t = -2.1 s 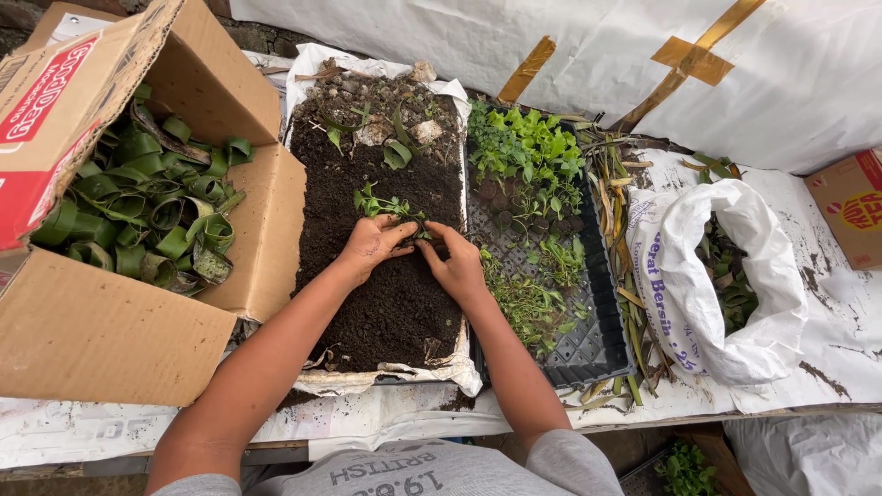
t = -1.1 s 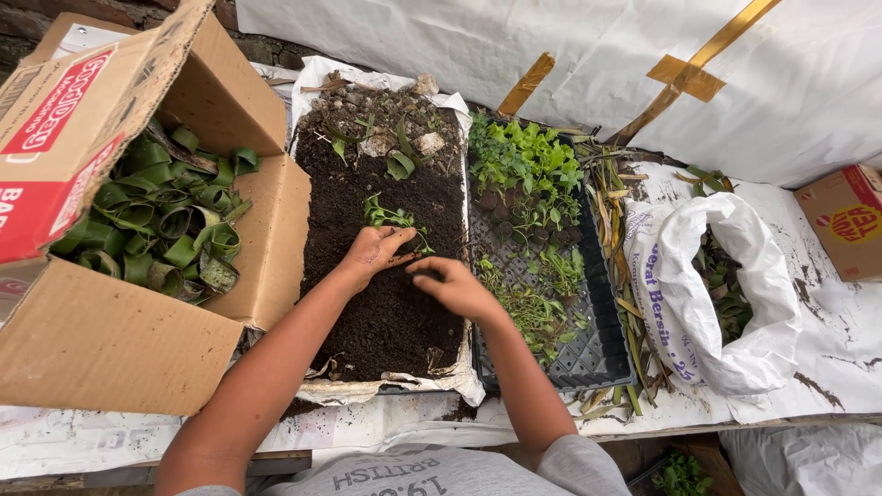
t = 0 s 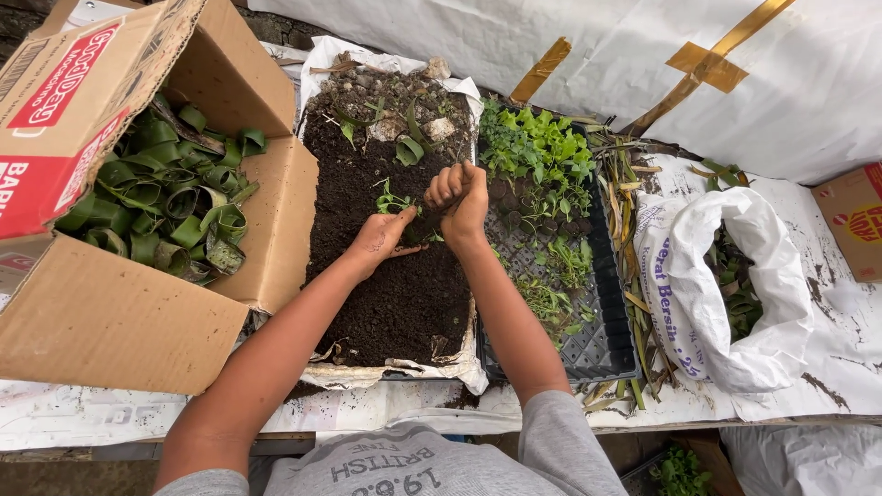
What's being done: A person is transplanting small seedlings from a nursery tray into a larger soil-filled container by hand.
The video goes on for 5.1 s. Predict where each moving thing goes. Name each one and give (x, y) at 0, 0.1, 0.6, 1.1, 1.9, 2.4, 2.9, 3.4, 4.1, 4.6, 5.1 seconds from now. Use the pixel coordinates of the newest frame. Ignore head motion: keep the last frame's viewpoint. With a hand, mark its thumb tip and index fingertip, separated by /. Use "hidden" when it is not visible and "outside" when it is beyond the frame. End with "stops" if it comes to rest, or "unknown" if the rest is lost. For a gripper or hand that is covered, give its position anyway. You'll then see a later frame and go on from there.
left hand: (413, 213)/(417, 226) (413, 213)/(415, 227) (415, 211)/(417, 224) (410, 199)/(406, 213) (415, 198)/(409, 210) (427, 207)/(419, 212) (431, 219)/(413, 213) (420, 204)/(411, 202) (435, 225)/(427, 217) (419, 219)/(406, 211) (426, 213)/(417, 205)
right hand: (469, 162)/(459, 192) (469, 163)/(460, 192) (476, 164)/(459, 189) (402, 247)/(418, 203) (419, 244)/(423, 223) (426, 242)/(432, 245) (427, 253)/(421, 247) (434, 257)/(434, 250) (433, 233)/(448, 203) (438, 234)/(455, 206) (428, 238)/(431, 219)

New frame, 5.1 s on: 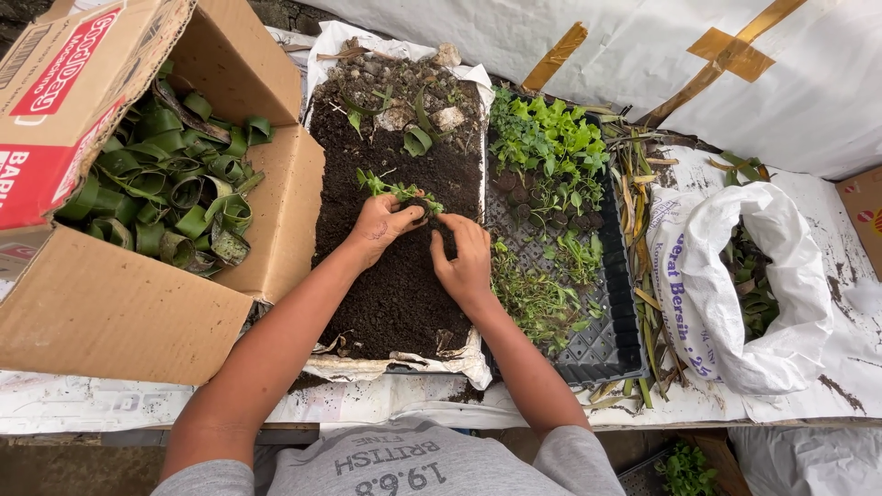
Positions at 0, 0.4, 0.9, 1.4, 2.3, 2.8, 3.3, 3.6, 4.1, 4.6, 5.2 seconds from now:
leafy seedling in a rolled leaf pot: (407, 200) (411, 201) (409, 199) (416, 205) (523, 154) (518, 156) (514, 153) stops
left hand: (433, 208)/(424, 199) (424, 206)/(424, 207) (428, 210)/(420, 206) (438, 219)/(429, 211) (435, 233)/(431, 214) (434, 234)/(431, 216) (432, 233)/(430, 216) (426, 231)/(432, 221) (425, 248)/(419, 208) (419, 249)/(415, 204) (398, 227)/(369, 184)
right hand: (435, 234)/(438, 215) (423, 238)/(434, 212) (430, 240)/(431, 209) (426, 236)/(458, 198) (506, 183)/(539, 154) (498, 195)/(529, 166) (505, 179)/(527, 149) (488, 155)/(505, 140) (249, 160)/(241, 153) (169, 161)/(154, 136) (410, 193)/(410, 183)

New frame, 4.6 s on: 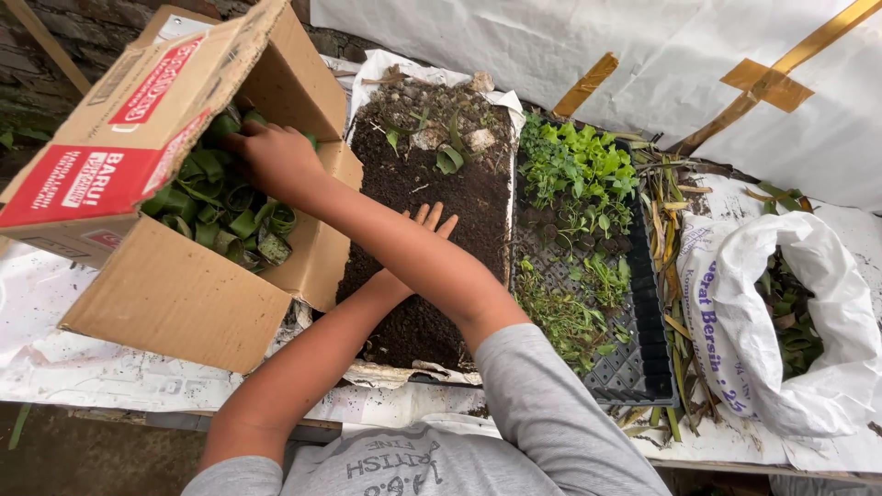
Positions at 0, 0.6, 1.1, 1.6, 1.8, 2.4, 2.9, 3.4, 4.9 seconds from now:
rolled green leaf pot: hidden (444, 200) (441, 239) (489, 220) (551, 217) (459, 205) (448, 219) (452, 220) hidden
left hand: (451, 260)/(450, 216) (435, 234)/(411, 193) (446, 250)/(441, 225) (497, 232)/(493, 209) (557, 226)/(562, 209) (466, 208)/(464, 194) (456, 224)/(451, 205) (449, 233)/(449, 208) (459, 246)/(467, 204)
right hand: (236, 165)/(226, 143) (448, 203)/(449, 194) (448, 235)/(448, 227) (427, 294)/(448, 257) (432, 287)/(442, 250) (441, 282)/(440, 257) (476, 236)/(476, 224) (477, 216)/(461, 193) (452, 282)/(466, 243)

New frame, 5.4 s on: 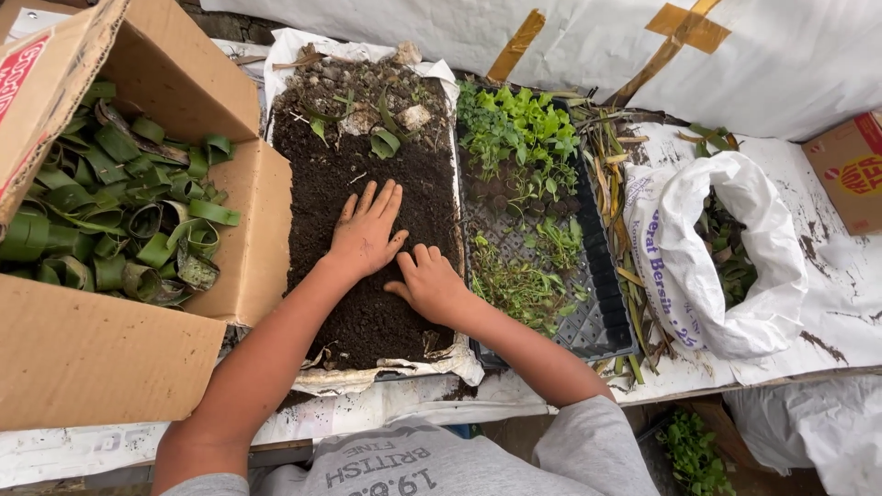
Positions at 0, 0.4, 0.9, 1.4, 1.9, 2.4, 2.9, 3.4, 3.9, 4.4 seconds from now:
thin-stemmed green seedling: hidden hidden hidden hidden hidden (490, 254) (468, 230) (454, 232) (442, 196) (436, 193)
left hand: (404, 234)/(398, 190) (406, 234)/(387, 185) (403, 246)/(396, 191) (405, 246)/(395, 191) (404, 239)/(397, 191) (410, 233)/(399, 191) (431, 230)/(441, 206) (430, 223)/(436, 218) (411, 199)/(415, 194) (415, 211)/(419, 206)
right hand: (389, 285)/(405, 257) (416, 224)/(418, 219) (454, 211)/(447, 194) (498, 260)/(499, 255) (483, 278)/(480, 274) (474, 262)/(478, 259) (462, 234)/(458, 226) (460, 242)/(453, 229) (503, 238)/(501, 227) (443, 196)/(440, 190)

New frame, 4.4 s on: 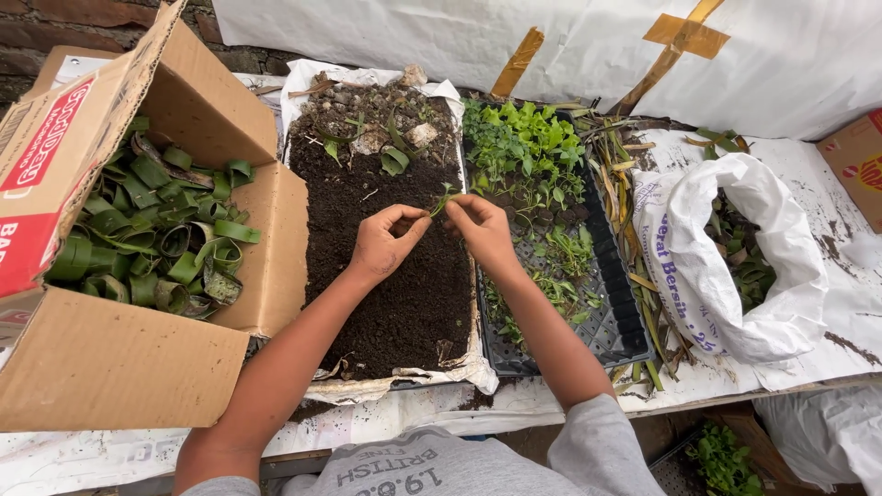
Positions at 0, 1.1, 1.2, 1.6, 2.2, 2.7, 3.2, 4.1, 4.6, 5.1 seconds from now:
thin-stemmed green seedling: (442, 203) (389, 185) (381, 185) (375, 190) (384, 196) (389, 199) (385, 201) (384, 198) (388, 199) (402, 188)
left hand: (423, 221)/(426, 215) (401, 201)/(399, 197) (399, 200)/(398, 198) (397, 202)/(394, 201) (390, 213)/(388, 217) (389, 216)/(388, 214) (394, 218)/(387, 218) (395, 219)/(394, 217) (393, 219)/(392, 218) (407, 209)/(399, 201)
right hand: (449, 205)/(446, 200) (399, 218)/(403, 203) (400, 211)/(402, 202) (410, 209)/(410, 204) (416, 225)/(406, 216) (401, 233)/(402, 219) (405, 235)/(411, 210) (400, 246)/(418, 199) (397, 236)/(404, 227) (403, 215)/(412, 209)

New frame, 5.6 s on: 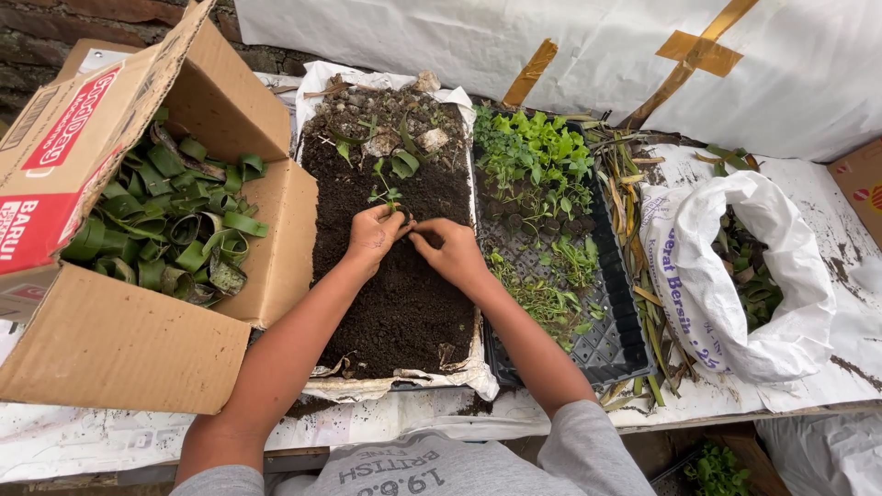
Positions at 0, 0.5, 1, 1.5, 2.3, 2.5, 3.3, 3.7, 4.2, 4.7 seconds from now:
right hand: (413, 235)/(415, 225) (402, 300)/(396, 284) (422, 234)/(417, 221) (434, 213)/(415, 194) (430, 303)/(418, 296) (427, 274)/(419, 264) (416, 260)/(411, 234) (419, 275)/(412, 267) (427, 253)/(420, 245) (422, 286)/(415, 276)

